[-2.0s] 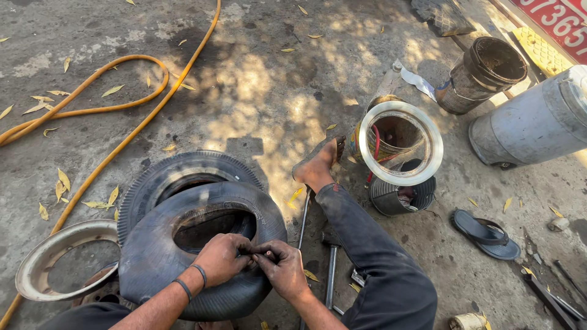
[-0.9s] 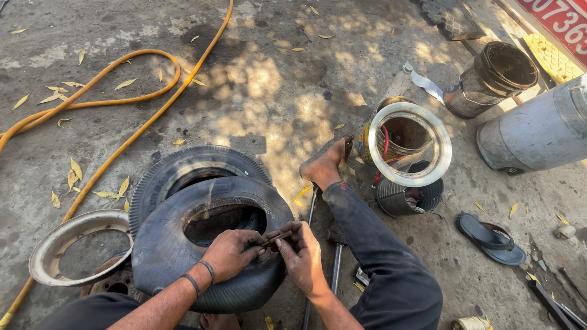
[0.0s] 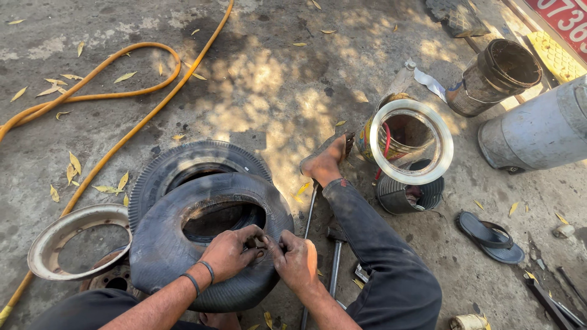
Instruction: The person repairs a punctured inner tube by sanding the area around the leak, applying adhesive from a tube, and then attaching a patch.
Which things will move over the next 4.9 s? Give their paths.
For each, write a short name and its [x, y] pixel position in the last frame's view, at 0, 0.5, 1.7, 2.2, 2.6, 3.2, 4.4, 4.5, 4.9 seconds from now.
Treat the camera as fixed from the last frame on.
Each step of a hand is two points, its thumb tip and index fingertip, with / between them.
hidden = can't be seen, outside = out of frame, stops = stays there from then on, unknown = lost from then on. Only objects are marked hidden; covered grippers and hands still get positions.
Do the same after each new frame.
black rubber inner tube: [211, 241] [209, 241] [211, 242] [209, 241] [206, 242] [199, 241] [223, 195] stops
orange air hose: [138, 128] [138, 128] [138, 128] [138, 128] [138, 128] [138, 128] [138, 128] [50, 151] [68, 145]
small valve tool: [266, 246] [271, 245] [269, 247] [271, 247] [269, 246] [306, 223] [264, 281] [265, 287] [265, 287]
left hand: [259, 253]/[262, 237] [258, 254]/[259, 244] [259, 253]/[261, 244] [257, 250]/[256, 246] [255, 253]/[255, 248] [249, 249]/[234, 252] [16, 278]/outside [6, 307]/[16, 284] [13, 320]/outside
right hand: [268, 240]/[282, 249] [263, 248]/[271, 241] [264, 243]/[278, 249] [263, 245]/[275, 251] [258, 248]/[268, 246] [292, 220]/[294, 224] [278, 276]/[280, 267] [279, 278]/[281, 266] [276, 284]/[279, 273]

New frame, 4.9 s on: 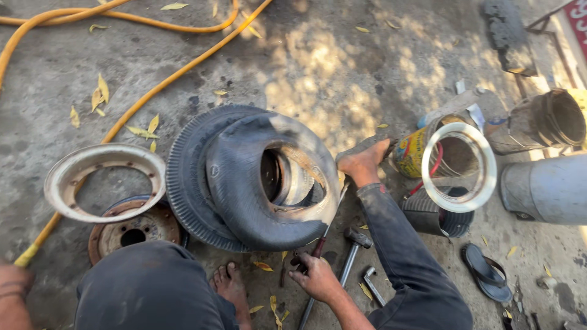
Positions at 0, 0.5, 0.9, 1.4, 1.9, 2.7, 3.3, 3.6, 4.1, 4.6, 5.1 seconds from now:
black rubber inner tube: [271, 182] [271, 182] [271, 182] [268, 178] [267, 175] [271, 174] [273, 175] [278, 176] [280, 176] stops
orange air hose: [147, 96] [125, 98] [299, 159] [374, 194] [375, 224] [382, 179] [371, 178] [373, 179] stops
left hand: [40, 243]/[18, 229] [49, 186]/[22, 182] [366, 305]/[365, 287] [280, 220]/[279, 196] [270, 206]/[270, 200] [268, 205]/[272, 199] [261, 211]/[272, 193] [261, 214]/[278, 191] [271, 213]/[282, 196] [284, 198]/[279, 207] [287, 196]/[281, 205]
right hand: [291, 273]/[294, 263] [302, 242]/[309, 238] [370, 245]/[371, 235] [549, 315]/[527, 305] outside [284, 203]/[288, 197] [274, 209]/[279, 206] [275, 209]/[280, 204] [278, 209]/[286, 202] [276, 216]/[283, 205] [279, 214]/[287, 209]

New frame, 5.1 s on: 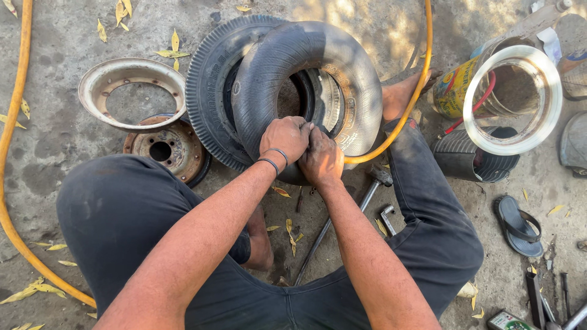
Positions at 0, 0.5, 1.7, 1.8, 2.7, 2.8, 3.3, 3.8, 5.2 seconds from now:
black rubber inner tube: [307, 99] [308, 98] [309, 97] [310, 97] [310, 95] [310, 96] [312, 95] [338, 71] [390, 115]
orange air hose: [411, 105] [409, 109] [409, 110] [409, 110] [409, 111] [408, 112] [401, 113] [393, 90] [393, 90]
left hand: [310, 122]/[304, 132] [307, 123]/[306, 126] [312, 122]/[309, 128] [312, 122]/[309, 127] [314, 121]/[310, 128] [314, 121]/[309, 129] [311, 121]/[302, 128] [313, 95]/[313, 100] [337, 74]/[370, 79]
right hand: [301, 141]/[310, 136] [302, 143]/[310, 137] [302, 141]/[313, 137] [302, 141]/[313, 137] [306, 139]/[315, 135] [306, 140]/[315, 136] [320, 175]/[322, 184] [346, 169]/[378, 136] [334, 213]/[442, 165]

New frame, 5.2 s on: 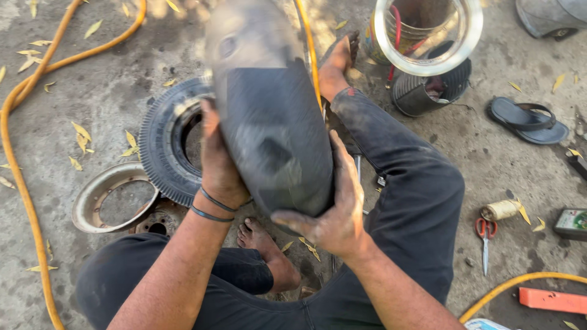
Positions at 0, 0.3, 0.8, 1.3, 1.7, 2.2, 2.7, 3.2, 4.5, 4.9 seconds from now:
black rubber inner tube: [271, 115] [297, 124] [286, 134] [276, 136] [272, 139] [267, 144] stops
shiny white rim half: [428, 23] [428, 23] [428, 23] [428, 23] [428, 23] [428, 23] [512, 67] [459, 195] stops
yellow and red bucket: [411, 26] [411, 26] [411, 26] [411, 26] [411, 26] [411, 26] [411, 26] [411, 26] [423, 50] [457, 115]
left hand: [202, 111]/[250, 92] [277, 131]/[263, 104] [302, 160]/[242, 112] [274, 176]/[223, 119] [265, 176]/[224, 119] [259, 179]/[206, 125] [261, 175]/[208, 116] [264, 175]/[212, 115] [265, 177]/[210, 122] [270, 172]/[214, 118]
right hand: [272, 217]/[339, 129] [286, 202]/[348, 131] [272, 203]/[322, 140] [258, 211]/[296, 141] [326, 167]/[335, 140] [408, 90]/[430, 66] [460, 108]/[474, 111] [418, 113]/[437, 96] [435, 100]/[435, 88] [460, 150]/[462, 137]

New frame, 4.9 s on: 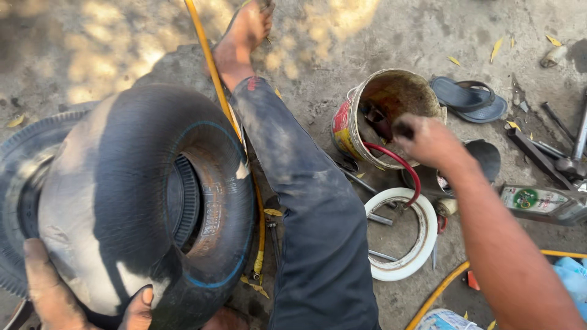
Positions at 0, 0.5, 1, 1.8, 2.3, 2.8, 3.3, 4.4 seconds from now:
black rubber inner tube: [147, 209] [156, 190] [151, 189] [137, 194] stops
reddish sandpaper: hidden hidden hidden [168, 243] [194, 226] [201, 258] [192, 224] [246, 212]
wooden block: hidden hidden hidden [216, 266] [231, 245] [214, 242] outside [257, 225]
left hand: [145, 271]/[16, 229] [136, 250]/[25, 207] [86, 241]/[20, 194] [109, 253]/[87, 221] [203, 252]/[183, 226] [189, 255]/[181, 239] [185, 234]/[166, 218] [230, 276]/[228, 231]
right hand: [399, 146]/[400, 130] [365, 125]/[369, 108] [365, 131]/[372, 114] [210, 272]/[214, 233] [211, 229]/[204, 200] [199, 263]/[195, 247] outside [259, 172]/[254, 165]

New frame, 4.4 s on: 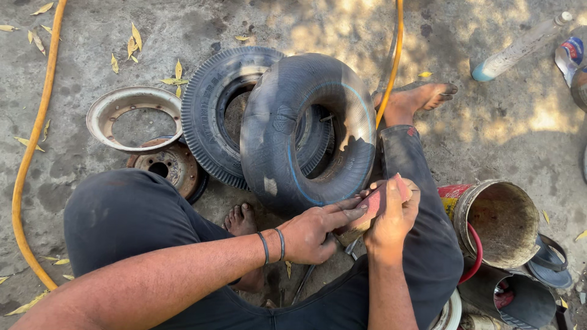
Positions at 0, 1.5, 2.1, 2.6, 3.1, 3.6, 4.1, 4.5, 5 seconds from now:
black rubber inner tube: [307, 133] [264, 185] [276, 186] stops
reddish sandpaper: [378, 202] [367, 201] [390, 182] [328, 208] [362, 186] [387, 178] [359, 197] [359, 199] [343, 210]
wooden block: [369, 216] [364, 208] [384, 188] [318, 229] [354, 197] [384, 183] [350, 210] [351, 212] [334, 224]
left hand: [334, 234]/[363, 203] [282, 191]/[334, 127] [305, 199]/[345, 145] [317, 188]/[342, 140] [317, 191]/[348, 140] [313, 190]/[346, 141] [314, 189]/[345, 144] [315, 185]/[346, 146] [328, 187]/[355, 154]
right hand: [408, 184]/[397, 178] [374, 195]/[380, 180] [395, 165]/[402, 163] [356, 183]/[367, 177] [373, 173]/[384, 168] [392, 164]/[401, 165] [371, 178]/[380, 174] [376, 177]/[383, 178] [375, 180]/[381, 181]

